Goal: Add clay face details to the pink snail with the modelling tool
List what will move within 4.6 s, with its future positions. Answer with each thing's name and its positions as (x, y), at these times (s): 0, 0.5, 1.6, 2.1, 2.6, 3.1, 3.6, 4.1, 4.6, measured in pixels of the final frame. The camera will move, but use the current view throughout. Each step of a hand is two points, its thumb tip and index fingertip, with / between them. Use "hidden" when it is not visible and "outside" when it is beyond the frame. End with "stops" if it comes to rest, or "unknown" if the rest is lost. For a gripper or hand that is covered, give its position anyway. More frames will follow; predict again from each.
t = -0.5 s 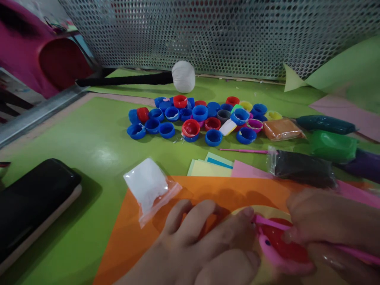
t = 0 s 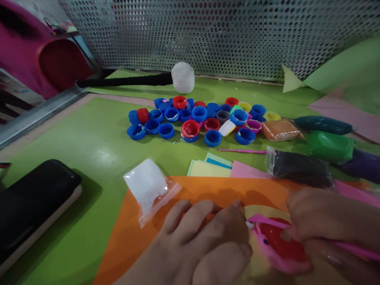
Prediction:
bag of black clay: (299, 168) (299, 168) (321, 166) hidden hidden hidden hidden hidden hidden
left hand: (204, 234)/(234, 229) (206, 248)/(225, 238) (219, 264)/(234, 226) unknown

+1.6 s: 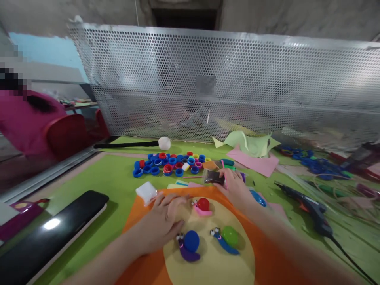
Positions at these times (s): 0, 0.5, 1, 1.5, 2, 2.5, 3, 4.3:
pink modelling tool: (229, 176) (229, 187) (225, 192) (226, 194) (225, 195) (224, 195) (234, 184) (235, 187)
bag of black clay: (214, 177) (211, 184) (209, 192) (208, 194) (209, 194) (208, 195) (216, 182) (217, 184)
left hand: (180, 218)/(186, 204) (196, 186)/(194, 176) (191, 187)/(177, 165) (192, 189)/(183, 164) (192, 189)/(192, 172) (194, 191)/(195, 178) (188, 181)/(175, 172) (177, 209)/(190, 174)
right hand: (214, 180)/(214, 173) (214, 191)/(213, 181) (213, 202)/(210, 193) (213, 203)/(208, 197) (212, 204)/(207, 198) (211, 204)/(207, 200) (220, 188)/(221, 186) (221, 192)/(226, 190)

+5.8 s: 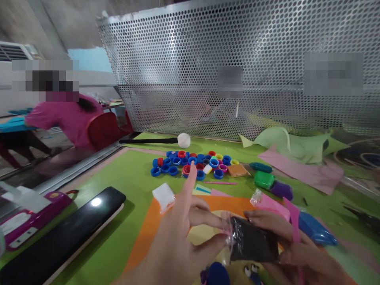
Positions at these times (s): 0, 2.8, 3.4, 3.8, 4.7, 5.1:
pink modelling tool: hidden (307, 256) (307, 260) (311, 223) (283, 207) (282, 208)
bag of black clay: (252, 241) (254, 249) (253, 250) (263, 213) (253, 200) (253, 200)
left hand: (227, 233)/(192, 165) (229, 237)/(197, 178) (225, 244)/(209, 180) (219, 215)/(197, 169) (211, 278)/(217, 181) (208, 283)/(220, 182)

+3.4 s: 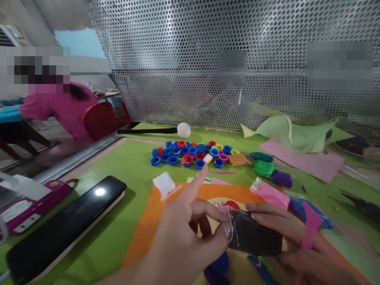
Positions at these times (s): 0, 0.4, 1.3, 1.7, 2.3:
pink modelling tool: (307, 241) (312, 208) (284, 194) stops
bag of black clay: (254, 233) (264, 199) (254, 187) stops
left hand: (226, 228)/(209, 168) (221, 200)/(198, 157) (215, 261)/(219, 167) (212, 266)/(222, 168) unknown
right hand: (274, 241)/(251, 222) (265, 207)/(284, 216) (259, 198)/(272, 198) (258, 198)/(270, 199) (258, 199)/(269, 200)

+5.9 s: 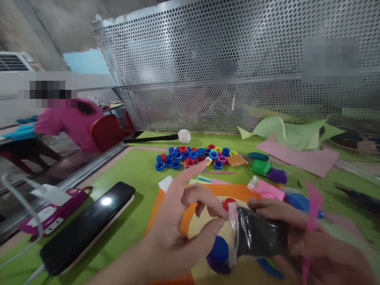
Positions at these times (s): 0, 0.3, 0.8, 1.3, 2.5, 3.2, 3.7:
pink modelling tool: hidden hidden (302, 225) (295, 229) (288, 205) (276, 193) (272, 191)
bag of black clay: (256, 234) (257, 227) (255, 222) (250, 225) (252, 197) (249, 188) (246, 187)
left hand: (215, 222)/(209, 168) (222, 223)/(202, 162) (220, 223)/(236, 179) (222, 212)/(191, 152) (213, 191)/(197, 161) (218, 210)/(208, 162) (221, 209)/(214, 168)

